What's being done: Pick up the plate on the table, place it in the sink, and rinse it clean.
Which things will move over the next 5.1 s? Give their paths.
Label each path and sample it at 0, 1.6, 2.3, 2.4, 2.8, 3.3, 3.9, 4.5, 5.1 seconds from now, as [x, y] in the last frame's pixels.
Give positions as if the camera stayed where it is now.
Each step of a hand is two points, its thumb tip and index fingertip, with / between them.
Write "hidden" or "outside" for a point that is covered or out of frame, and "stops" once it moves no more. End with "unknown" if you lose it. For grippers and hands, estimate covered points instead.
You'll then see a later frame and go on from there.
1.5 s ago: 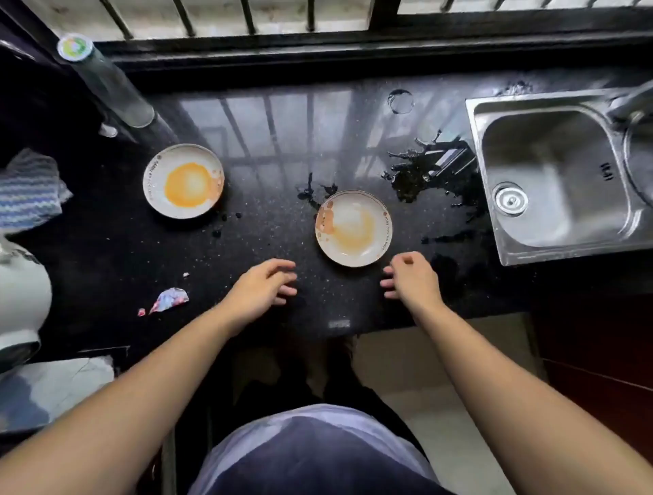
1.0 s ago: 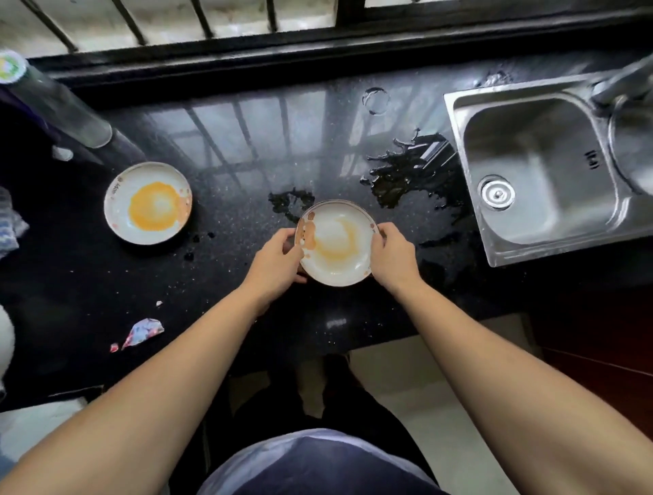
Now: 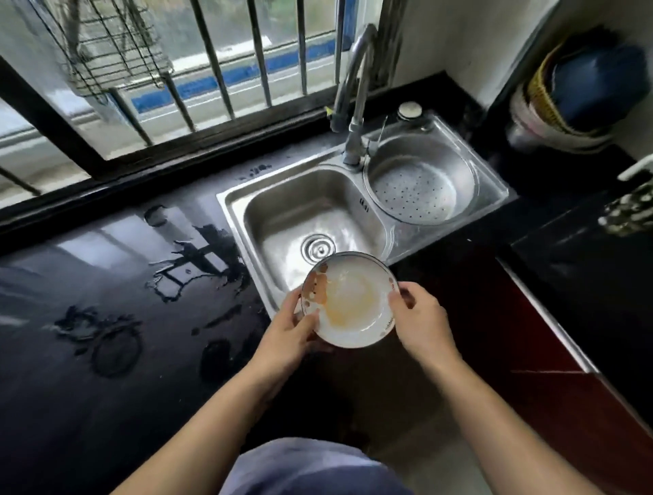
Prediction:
small white plate with bear print: [350, 300] [336, 195] [331, 196] [330, 200] [332, 197] [323, 208] [318, 210] [323, 199] [309, 183]
left hand: [321, 313]/[321, 285] [324, 223]/[308, 201] [321, 225]/[307, 197] [320, 228]/[305, 205] [322, 227]/[305, 204] [319, 237]/[300, 217] [314, 228]/[290, 220] [313, 218]/[308, 213] [335, 201]/[333, 192]
right hand: [391, 289]/[388, 293] [380, 136]/[378, 139] [373, 162]/[366, 157] [368, 191]/[355, 188] [344, 220]/[327, 220] [340, 227]/[340, 233] [371, 192]/[362, 197] [380, 133]/[382, 128] [402, 166]/[398, 157]

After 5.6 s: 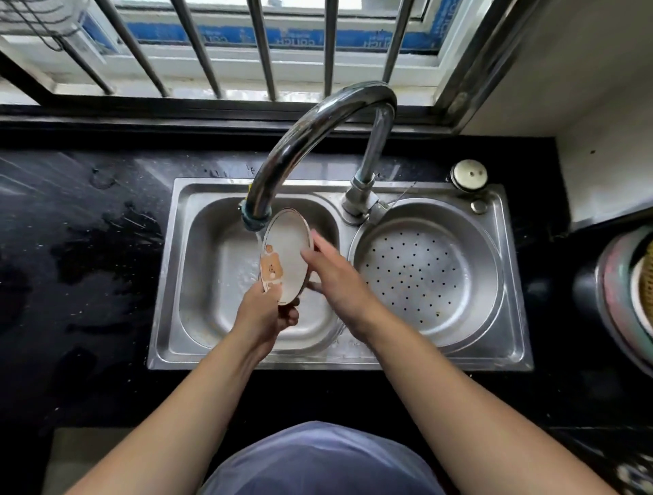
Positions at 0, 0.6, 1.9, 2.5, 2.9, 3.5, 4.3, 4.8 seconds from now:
small white plate with bear print: [286, 256] [264, 246] [390, 287] [372, 284] [371, 283] [376, 280] [384, 277] [380, 283]
left hand: [282, 286]/[294, 283] [273, 288]/[279, 278] [377, 287]/[371, 275] [369, 280]/[366, 259] [372, 288]/[362, 253] [366, 292]/[356, 265] [279, 339]/[275, 311] [130, 459]/[137, 449]
right hand: [297, 253]/[286, 235] [265, 229]/[270, 228] [405, 315]/[395, 306] [384, 298]/[379, 284] [384, 293]/[381, 281] [394, 290]/[394, 281] [403, 289]/[407, 280] [224, 390]/[221, 381]

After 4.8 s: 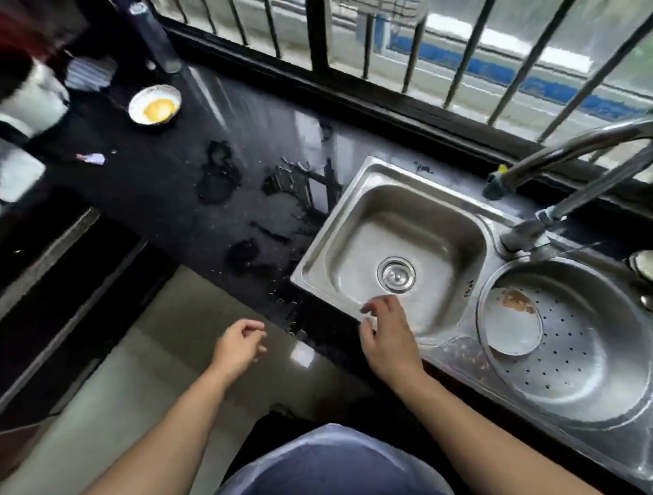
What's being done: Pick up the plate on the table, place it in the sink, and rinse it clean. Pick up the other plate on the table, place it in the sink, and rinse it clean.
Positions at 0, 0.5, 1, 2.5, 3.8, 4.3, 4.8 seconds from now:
small white plate with bear print: [155, 105] [155, 105] [155, 105] [169, 149] [431, 242] [444, 247] [443, 241]
left hand: [257, 334]/[262, 330] [108, 461]/[113, 464] [40, 308]/[55, 307] [163, 146]/[170, 140] [393, 232]/[404, 223] [406, 249]/[417, 231] [404, 246]/[415, 230]
right hand: [366, 318]/[362, 312] [227, 355]/[236, 361] [98, 253]/[105, 263] [171, 153]/[167, 138] [554, 262]/[539, 268] unknown

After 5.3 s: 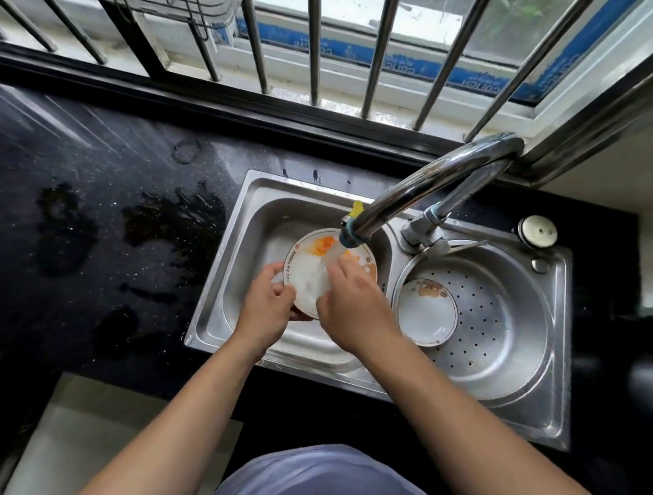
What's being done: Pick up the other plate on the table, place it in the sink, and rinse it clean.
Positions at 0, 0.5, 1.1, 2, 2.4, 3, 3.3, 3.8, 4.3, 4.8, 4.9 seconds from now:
small white plate with bear print: [329, 274] [322, 278] [316, 278] [326, 274] [320, 244] [314, 281] [345, 286] [355, 299] [470, 339] [520, 357] [517, 357]
left hand: [289, 291]/[291, 267] [286, 296]/[287, 275] [281, 295]/[280, 273] [292, 292]/[292, 276] [305, 283]/[316, 275] [288, 294]/[289, 271] [315, 287]/[325, 260] [311, 276]/[328, 257] [422, 321]/[426, 323] [455, 362]/[458, 361] [460, 362]/[464, 367]
right hand: [329, 292]/[330, 275] [306, 299]/[306, 280] [304, 317]/[308, 292] [458, 248]/[458, 249] [454, 245]/[461, 244] [427, 269]/[425, 266] [356, 304]/[361, 275] [385, 288]/[378, 289] [501, 339]/[499, 359] [545, 371]/[540, 351] [534, 366]/[541, 351]

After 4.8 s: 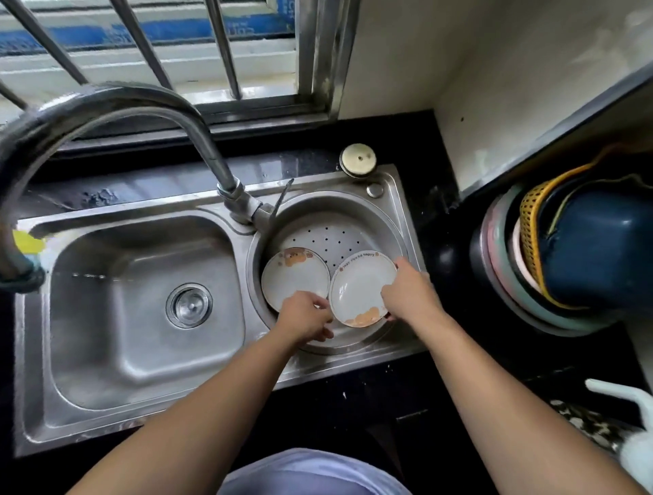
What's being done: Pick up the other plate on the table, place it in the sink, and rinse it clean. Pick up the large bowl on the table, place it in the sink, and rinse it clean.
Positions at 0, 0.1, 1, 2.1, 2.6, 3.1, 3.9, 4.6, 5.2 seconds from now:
small white plate with bear print: [363, 289] [366, 289] [349, 293] stops
left hand: [325, 318]/[329, 316] [332, 315]/[339, 317] [334, 331]/[337, 321] outside outside outside outside outside outside
right hand: [396, 289]/[392, 271] [390, 287]/[397, 269] [378, 282]/[378, 274] outside outside outside outside outside outside

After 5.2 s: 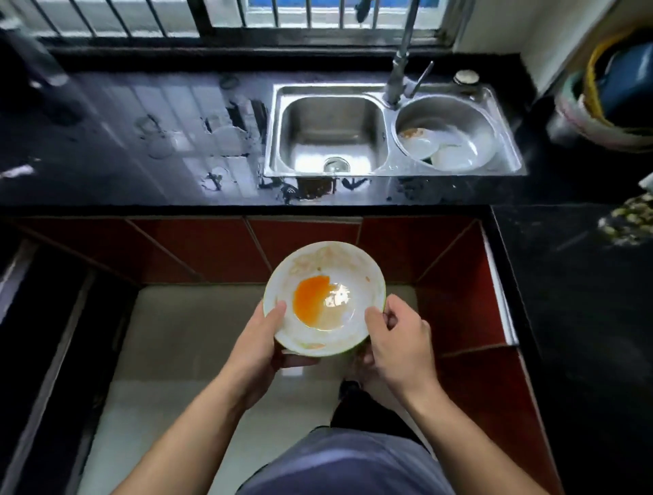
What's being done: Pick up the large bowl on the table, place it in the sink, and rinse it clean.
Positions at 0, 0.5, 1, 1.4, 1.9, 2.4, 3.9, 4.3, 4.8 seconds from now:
large white bowl: [324, 298] [298, 132] [315, 101] [331, 103] [339, 94] [346, 98] [339, 113] [338, 113] [344, 108]
left hand: [285, 297]/[295, 286] [267, 148]/[276, 144] [289, 96]/[297, 105] [308, 99]/[312, 104] [318, 93]/[321, 96] [326, 111]/[332, 100] [321, 123]/[324, 118] [321, 122]/[324, 117] [329, 114]/[329, 112]
right hand: [372, 310]/[387, 331] [331, 120]/[335, 143] [421, 93]/[429, 90] [425, 85]/[430, 77] [428, 84]/[433, 73] [350, 100]/[351, 104] [349, 125]/[351, 132] [345, 123]/[344, 131] [326, 115]/[323, 120]

